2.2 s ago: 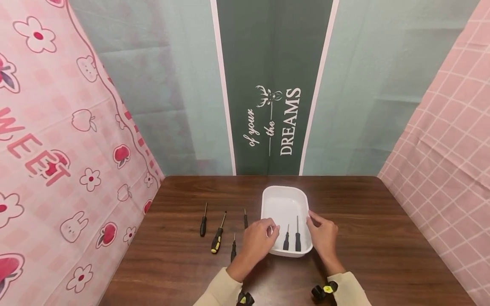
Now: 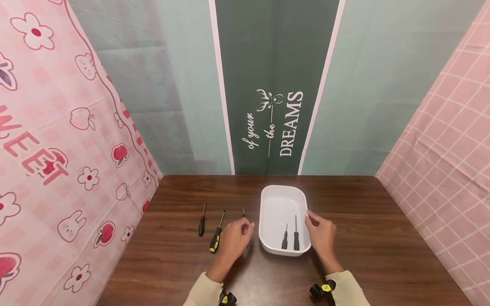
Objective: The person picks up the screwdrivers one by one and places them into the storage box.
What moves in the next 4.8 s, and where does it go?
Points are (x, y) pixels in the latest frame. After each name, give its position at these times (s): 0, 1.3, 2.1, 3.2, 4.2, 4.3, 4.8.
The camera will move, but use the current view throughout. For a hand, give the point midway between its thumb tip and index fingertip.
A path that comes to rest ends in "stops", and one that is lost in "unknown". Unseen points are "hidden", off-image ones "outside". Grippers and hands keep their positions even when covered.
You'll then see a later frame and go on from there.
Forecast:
left hand: (255, 231) (243, 229) (235, 227) (220, 226) (209, 223) stops

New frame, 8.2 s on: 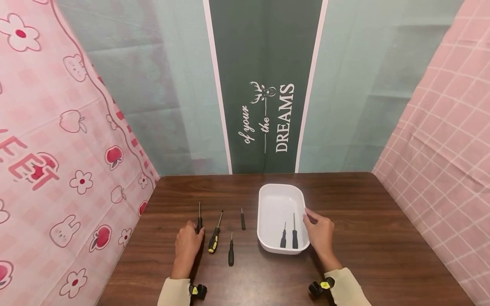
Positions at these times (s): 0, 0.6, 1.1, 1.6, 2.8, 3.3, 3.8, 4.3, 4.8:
black-handled screwdriver: (200, 219) (199, 220) (199, 219) (198, 217) (202, 211) (206, 212) (214, 211) (219, 211) (225, 211)
left hand: (202, 232) (204, 232) (204, 232) (202, 230) (204, 223) (209, 225) (216, 226) (222, 226) (229, 226)

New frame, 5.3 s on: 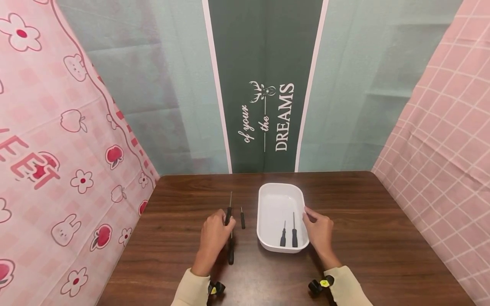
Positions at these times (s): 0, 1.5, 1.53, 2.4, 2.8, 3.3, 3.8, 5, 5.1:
black-handled screwdriver: (229, 209) (241, 209) (241, 209) (250, 210) (255, 211) (261, 212) (266, 211) (272, 211) (273, 211)
left hand: (233, 224) (244, 224) (244, 224) (253, 225) (257, 226) (264, 226) (268, 227) (274, 227) (275, 226)

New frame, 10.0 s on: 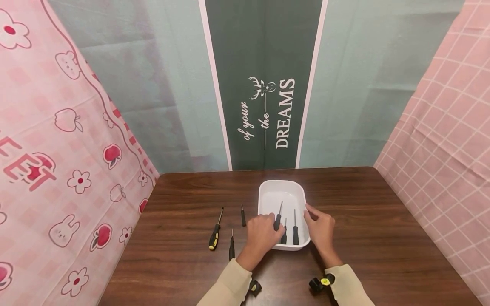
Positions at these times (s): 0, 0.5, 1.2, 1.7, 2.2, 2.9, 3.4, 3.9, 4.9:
black-handled screwdriver: (279, 216) (280, 221) (280, 221) (280, 220) (280, 220) (282, 224) stops

